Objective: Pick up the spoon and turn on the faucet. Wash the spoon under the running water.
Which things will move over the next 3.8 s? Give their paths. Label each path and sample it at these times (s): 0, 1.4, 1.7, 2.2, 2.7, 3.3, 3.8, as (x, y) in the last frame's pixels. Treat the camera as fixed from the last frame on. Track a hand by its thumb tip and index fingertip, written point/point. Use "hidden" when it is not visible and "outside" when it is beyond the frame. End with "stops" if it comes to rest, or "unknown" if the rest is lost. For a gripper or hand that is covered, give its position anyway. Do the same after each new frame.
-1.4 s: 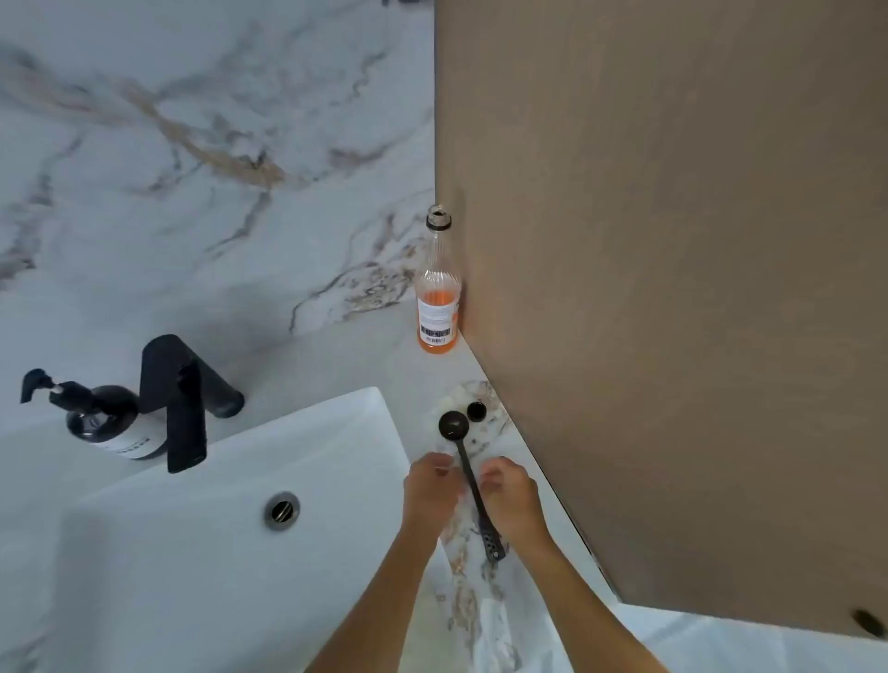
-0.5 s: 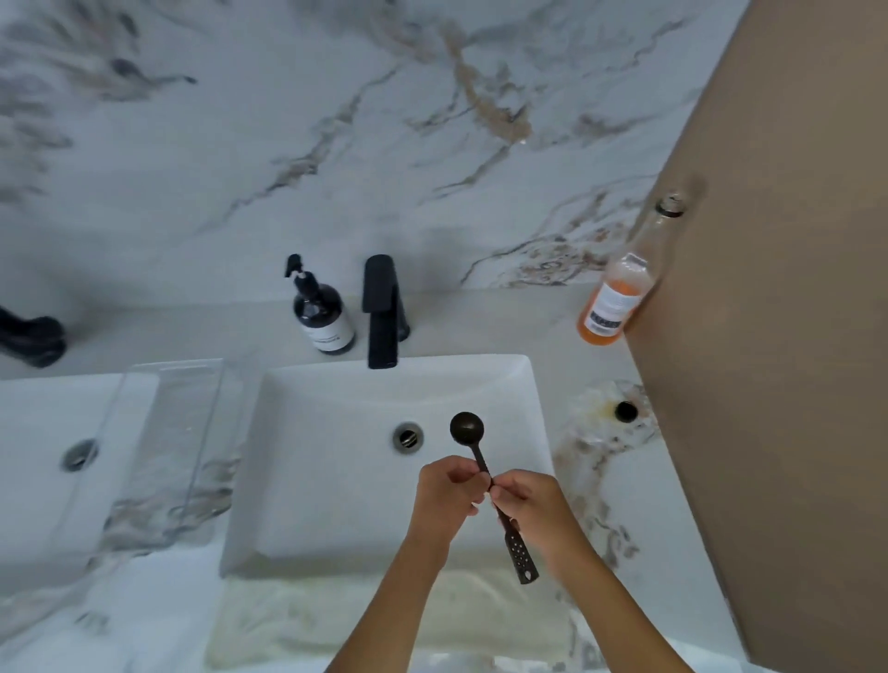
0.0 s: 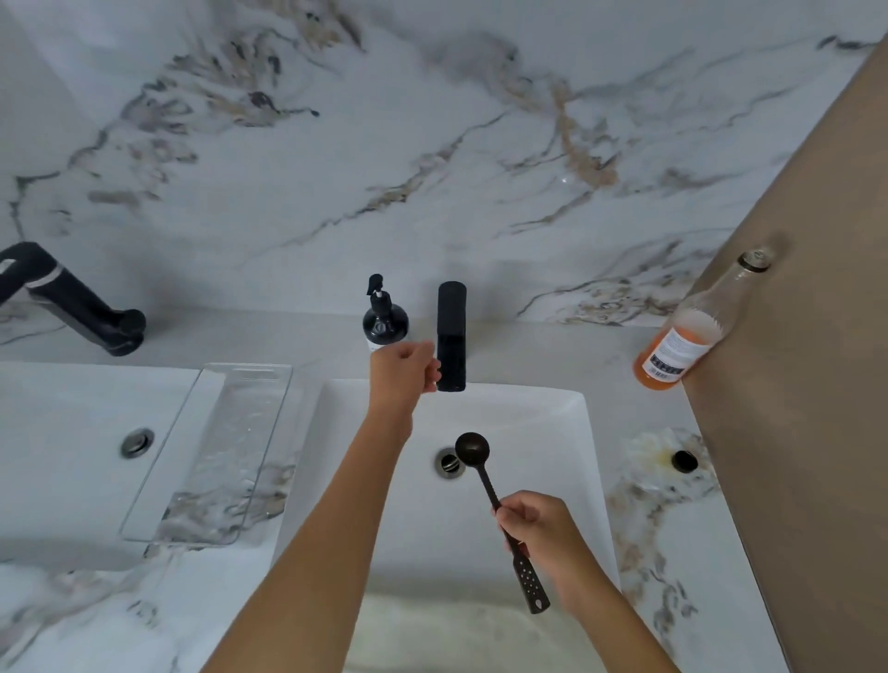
dark long-handled spoon: (501, 519) (507, 488) (506, 463) (501, 455) (501, 455) (495, 445) (489, 441)
left hand: (428, 350)/(436, 361) (440, 448)/(453, 442) (456, 428)/(449, 423) (448, 429)/(453, 422) (454, 425)/(457, 423) (446, 417)/(460, 425) (439, 413)/(449, 430)
right hand: (503, 517)/(494, 525) (508, 483)/(497, 493) (507, 458)/(496, 466) (504, 453)/(494, 460) (507, 455)/(497, 463) (461, 412)/(459, 418) (453, 417)/(448, 420)

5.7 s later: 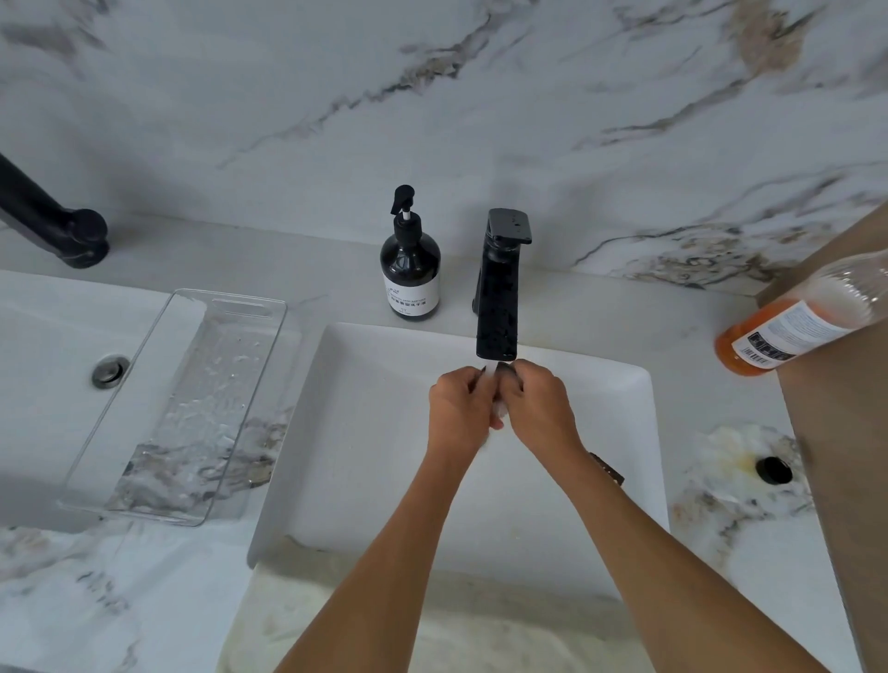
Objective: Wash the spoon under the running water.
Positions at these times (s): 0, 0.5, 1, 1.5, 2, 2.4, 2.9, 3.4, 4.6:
dark long-handled spoon: (548, 423) (546, 421) (528, 417) (517, 414) (516, 412) (512, 403) (506, 403) (514, 399) (511, 391)
left hand: (490, 369)/(490, 405) (482, 376)/(492, 403) (463, 378)/(477, 381) (468, 387)/(463, 351) (467, 387)/(463, 353) (457, 380)/(452, 345) (454, 380)/(449, 344) stops
right hand: (503, 367)/(509, 396) (494, 385)/(496, 396) (480, 389)/(481, 399) (479, 380)/(492, 407) (475, 376)/(495, 407) (478, 380)/(480, 406) (474, 379)/(488, 414) (487, 381)/(495, 413) (485, 374)/(502, 410)

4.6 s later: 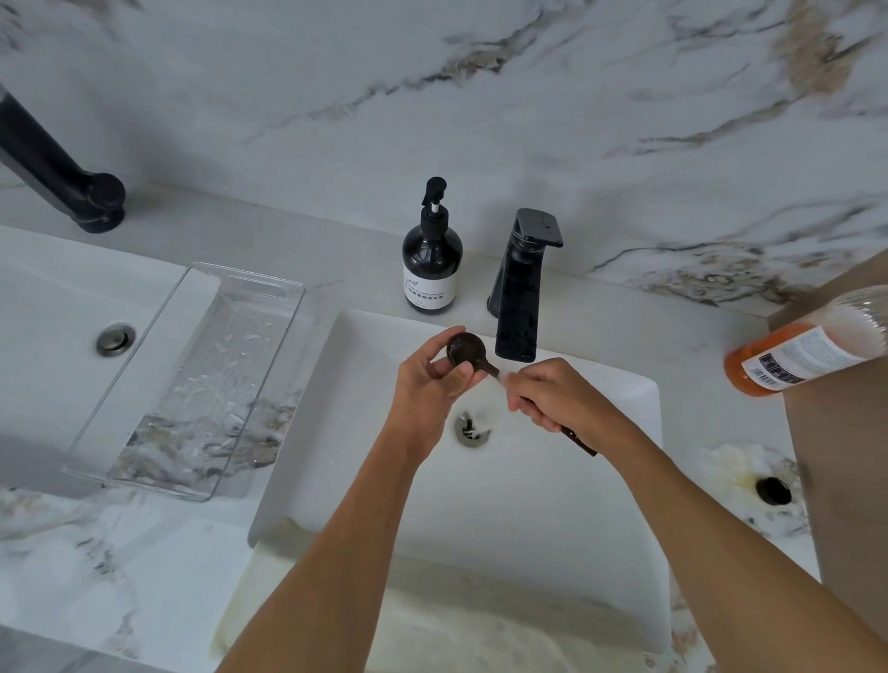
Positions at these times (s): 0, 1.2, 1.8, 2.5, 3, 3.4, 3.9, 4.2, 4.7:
dark long-handled spoon: (523, 393) (511, 392) (508, 384) (495, 376) (488, 375) (504, 381) (504, 382) (498, 382) (475, 365)
left hand: (469, 372)/(466, 334) (456, 370)/(454, 333) (454, 365)/(451, 328) (443, 360)/(437, 323) (464, 355)/(467, 351) (474, 351)/(505, 376) (485, 358)/(507, 376) (469, 348)/(497, 372) (453, 348)/(471, 358)
right hand: (498, 373)/(513, 410) (502, 382)/(509, 416) (506, 380)/(510, 408) (488, 368)/(513, 407) (487, 365)/(495, 398) (501, 369)/(515, 409) (504, 376)/(512, 408) (496, 380)/(503, 409) (485, 364)/(512, 405)

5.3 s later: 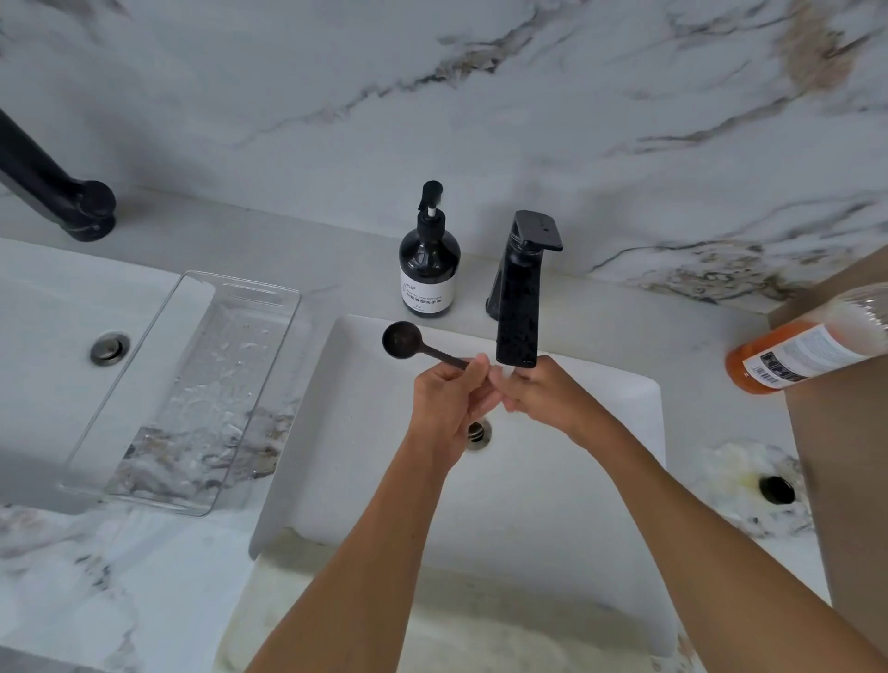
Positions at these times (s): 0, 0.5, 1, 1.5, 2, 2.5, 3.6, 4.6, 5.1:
dark long-handled spoon: (469, 366) (452, 365) (439, 364) (440, 369) (440, 369) (444, 368) (431, 388) (467, 384) (488, 380)
left hand: (484, 358)/(500, 372) (459, 354)/(484, 375) (477, 376)/(478, 378) (466, 365)/(482, 384) (453, 363)/(467, 382) (474, 374)/(487, 383) (490, 383)/(476, 390) (487, 381)/(502, 393) (492, 370)/(491, 381)
right hand: (486, 363)/(497, 400) (491, 378)/(492, 402) (487, 374)/(495, 399) (488, 366)/(494, 395) (491, 384)/(478, 396) (498, 369)/(502, 388) (502, 384)/(502, 403) (529, 390)/(528, 406) (559, 385)/(554, 400)

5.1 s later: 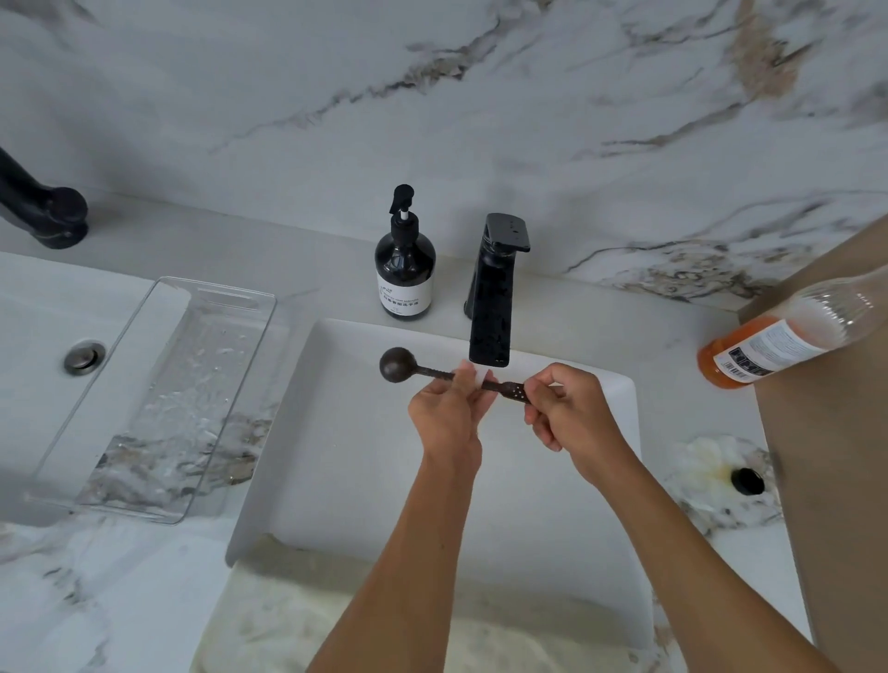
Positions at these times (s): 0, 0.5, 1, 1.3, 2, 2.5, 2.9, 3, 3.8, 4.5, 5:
dark long-handled spoon: (465, 380) (472, 384) (469, 383) (471, 383) (468, 386) (475, 384) (424, 371) (409, 371) (519, 414) (538, 435) (533, 442)
left hand: (469, 370)/(468, 381) (454, 372)/(456, 377) (425, 370)/(435, 371) (430, 368)/(443, 370) (461, 377)/(477, 379) (436, 368)/(451, 370) (461, 375)/(474, 381) (439, 373)/(463, 384) (477, 384)/(479, 378) (477, 362)/(497, 369) (496, 375)/(493, 382)
right hand: (535, 384)/(529, 398) (538, 387)/(533, 402) (537, 383)/(534, 399) (537, 387)/(533, 401) (535, 391)/(530, 406) (545, 388)/(541, 400) (485, 377)/(486, 402) (483, 383)/(475, 405) (574, 431)/(581, 452) (590, 470)/(592, 498) (589, 477)/(594, 508)

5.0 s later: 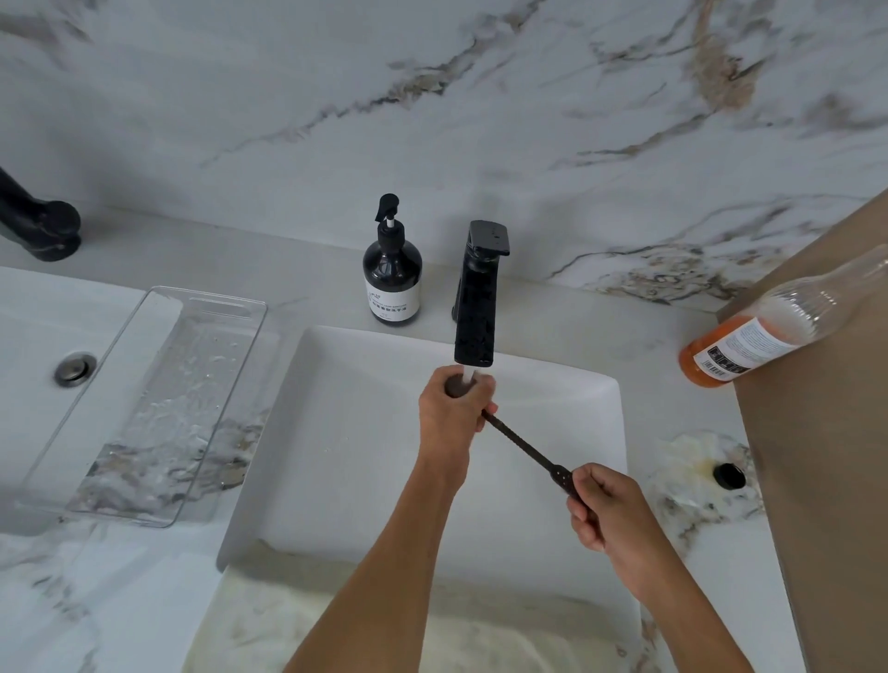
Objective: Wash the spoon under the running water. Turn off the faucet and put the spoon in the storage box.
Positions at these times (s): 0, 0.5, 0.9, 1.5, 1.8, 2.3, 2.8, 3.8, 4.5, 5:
dark long-handled spoon: (519, 441) (522, 440) (517, 444) (511, 440) (517, 437) (508, 460) (505, 457) (401, 495) (375, 493) (369, 492)
left hand: (483, 377)/(479, 384) (483, 381)/(482, 384) (477, 387)/(479, 390) (462, 387)/(473, 383) (466, 397)/(475, 379) (463, 393)/(472, 387) (481, 423)/(486, 431) (402, 467)/(410, 472) (376, 460)/(387, 454) (370, 456)/(379, 447)
right hand: (575, 474)/(579, 504) (580, 469)/(584, 498) (577, 474)/(580, 504) (565, 458)/(540, 482) (566, 460)/(542, 480) (534, 483)/(514, 482) (512, 464)/(503, 485) (398, 489)/(384, 519) (508, 258)/(499, 288) (494, 298)/(499, 305)

